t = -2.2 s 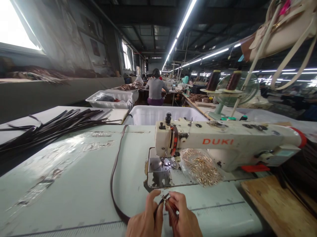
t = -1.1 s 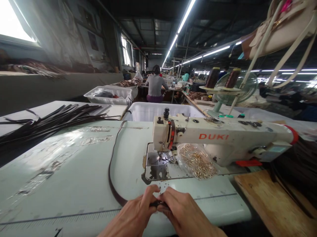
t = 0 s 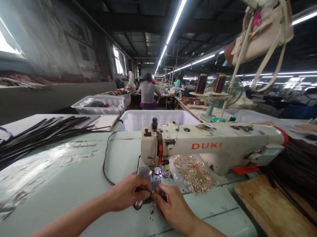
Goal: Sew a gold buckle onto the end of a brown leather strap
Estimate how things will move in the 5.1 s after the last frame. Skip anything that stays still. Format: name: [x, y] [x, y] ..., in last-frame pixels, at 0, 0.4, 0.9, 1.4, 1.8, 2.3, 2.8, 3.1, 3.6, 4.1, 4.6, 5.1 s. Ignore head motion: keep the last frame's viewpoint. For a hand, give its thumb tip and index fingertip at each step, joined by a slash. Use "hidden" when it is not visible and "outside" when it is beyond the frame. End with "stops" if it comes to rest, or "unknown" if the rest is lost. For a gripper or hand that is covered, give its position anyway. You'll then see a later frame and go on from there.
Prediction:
brown leather strap: [104, 170] [126, 160] [134, 158] [135, 136] [136, 131] [137, 134] [140, 149] [142, 159] [146, 179] [145, 178] [135, 153] [132, 155]
left hand: [147, 196]/[149, 201] [147, 183]/[148, 186] [146, 181]/[150, 178] [148, 180]/[152, 177] [147, 175]/[153, 172] [150, 176]/[149, 179] [150, 172]/[155, 172] [149, 174]/[157, 171] [149, 172]/[151, 174] [149, 170]/[151, 174] [144, 174]/[149, 173] [151, 174]/[152, 177]
right hand: [152, 195]/[158, 207] [155, 188]/[152, 187] [157, 186]/[153, 188] [159, 185]/[156, 185] [158, 184]/[157, 183] [162, 184]/[158, 184] [163, 184]/[158, 182] [164, 183]/[158, 179] [161, 180]/[158, 177] [156, 186]/[152, 180] [168, 173]/[162, 175] [164, 171]/[161, 174]

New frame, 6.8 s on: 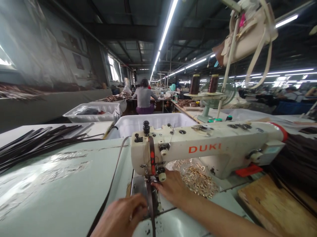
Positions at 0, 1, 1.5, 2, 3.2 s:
brown leather strap: [106, 197] [87, 202] [98, 199] [109, 196] [102, 199]
left hand: [143, 202]/[144, 204] [140, 213]/[152, 200] unknown
right hand: [153, 186]/[157, 178] [162, 204]/[156, 192] unknown

